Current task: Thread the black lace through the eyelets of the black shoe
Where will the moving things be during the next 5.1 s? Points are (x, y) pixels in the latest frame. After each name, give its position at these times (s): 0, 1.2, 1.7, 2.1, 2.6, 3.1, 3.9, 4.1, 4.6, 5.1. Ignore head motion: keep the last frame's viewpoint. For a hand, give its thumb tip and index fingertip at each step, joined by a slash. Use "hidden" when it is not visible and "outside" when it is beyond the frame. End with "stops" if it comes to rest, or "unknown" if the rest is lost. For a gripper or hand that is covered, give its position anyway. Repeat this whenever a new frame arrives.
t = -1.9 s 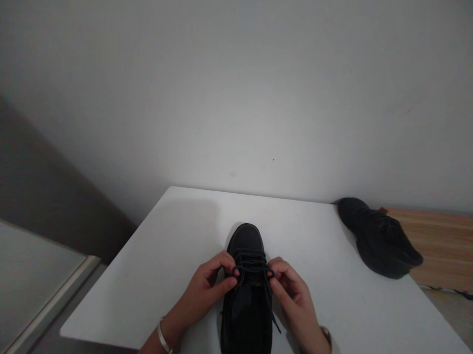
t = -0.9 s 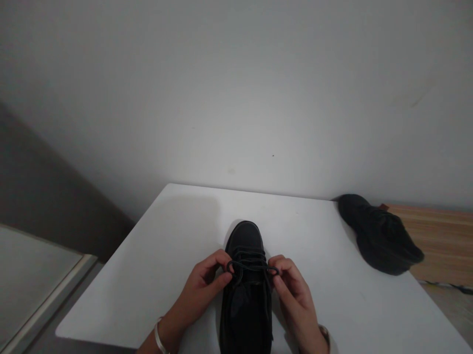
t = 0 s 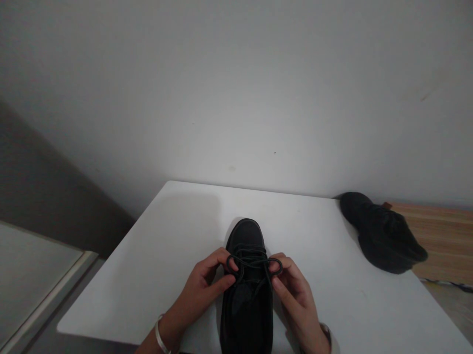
left hand: (236, 276)/(233, 275) (235, 274)/(231, 277) (219, 273)/(223, 282) (216, 271)/(219, 275) (233, 268)/(239, 259) (233, 264)/(234, 269) (233, 263)/(234, 267) (232, 263)/(232, 267) (230, 260)/(230, 265) (232, 264)/(233, 265)
right hand: (276, 276)/(272, 274) (276, 274)/(273, 276) (299, 280)/(288, 294) (319, 285)/(285, 309) (274, 268)/(270, 270) (268, 267)/(267, 269) (269, 266)/(267, 269) (275, 264)/(270, 267) stops

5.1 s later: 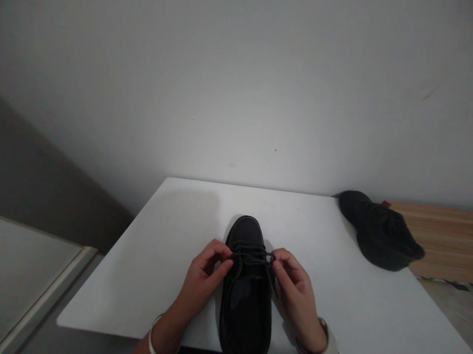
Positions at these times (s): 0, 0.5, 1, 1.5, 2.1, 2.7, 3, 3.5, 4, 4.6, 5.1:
left hand: (231, 260)/(232, 262) (231, 260)/(232, 261) (231, 260)/(232, 259) (232, 261)/(231, 263) (232, 259)/(230, 262) (209, 244)/(209, 256) (200, 241)/(202, 255) (194, 245)/(190, 271) (220, 243)/(220, 262) (234, 255)/(235, 252) (235, 252)/(233, 255)
right hand: (273, 261)/(270, 261) (274, 262)/(270, 261) (276, 261)/(271, 261) (276, 262)/(271, 263) (272, 262)/(271, 266) (298, 254)/(286, 264) (302, 256)/(293, 247) (318, 259)/(303, 276) (280, 255)/(275, 256) (268, 259)/(263, 256) (268, 251)/(268, 260)

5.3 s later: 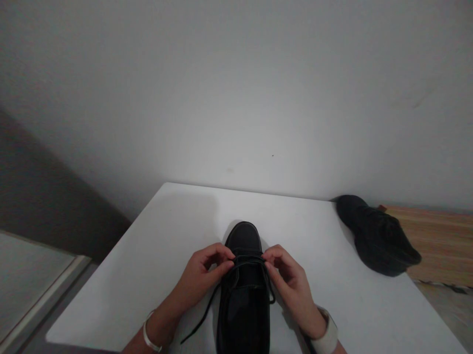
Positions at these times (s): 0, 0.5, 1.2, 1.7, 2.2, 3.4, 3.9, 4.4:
left hand: (234, 263)/(233, 262) (231, 258)/(231, 258) (230, 257)/(229, 261) (225, 255)/(224, 260) (227, 258)/(226, 261) (221, 255)/(220, 264) (219, 253)/(222, 260) (226, 258)/(228, 260)
right hand: (266, 261)/(263, 263) (270, 259)/(265, 259) (269, 260)/(267, 264) (270, 257)/(270, 263) (269, 259)/(268, 264) (291, 254)/(284, 261) (304, 252)/(296, 258) (277, 266)/(269, 257)

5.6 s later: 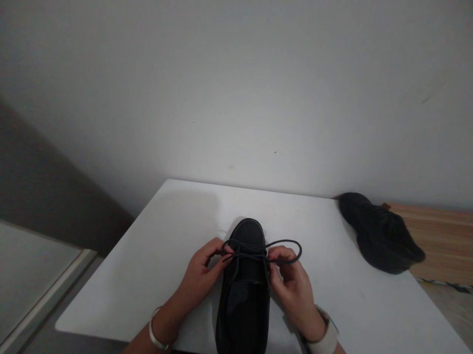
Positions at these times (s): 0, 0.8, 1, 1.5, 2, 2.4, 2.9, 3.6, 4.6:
left hand: (231, 255)/(232, 257) (218, 246)/(219, 257) (210, 242)/(216, 257) (209, 238)/(211, 246) (205, 246)/(208, 260) (194, 261)/(189, 292) (232, 257)/(236, 250) (235, 271)/(243, 265) (234, 269)/(241, 264)
right hand: (270, 262)/(269, 258) (283, 252)/(277, 254) (295, 247)/(288, 249) (309, 247)/(298, 251) (314, 251)/(303, 249) (306, 273)/(279, 304) (276, 260)/(270, 256) (276, 250)/(276, 253) (274, 263)/(269, 259)

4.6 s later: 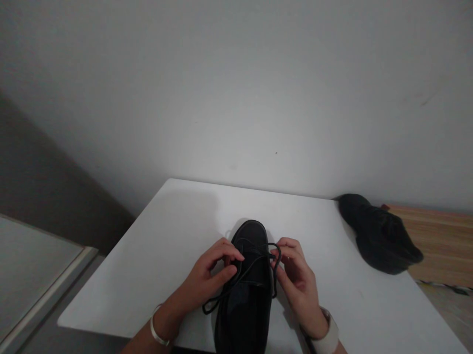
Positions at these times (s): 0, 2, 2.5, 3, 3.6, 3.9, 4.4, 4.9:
black shoelace: (263, 256) hidden (382, 296) (373, 326) (153, 290) (140, 261) (157, 267) (150, 273)
black shoe: (245, 288) (242, 298) (240, 305) (240, 305) (240, 305) (240, 305) (240, 305) (244, 300)
left hand: (237, 267)/(244, 262) (235, 267)/(239, 263) (248, 255)/(251, 254) (216, 238)/(222, 252) (151, 251)/(161, 264) (146, 242)/(151, 248) (167, 259)/(168, 247) (246, 278)/(254, 255)

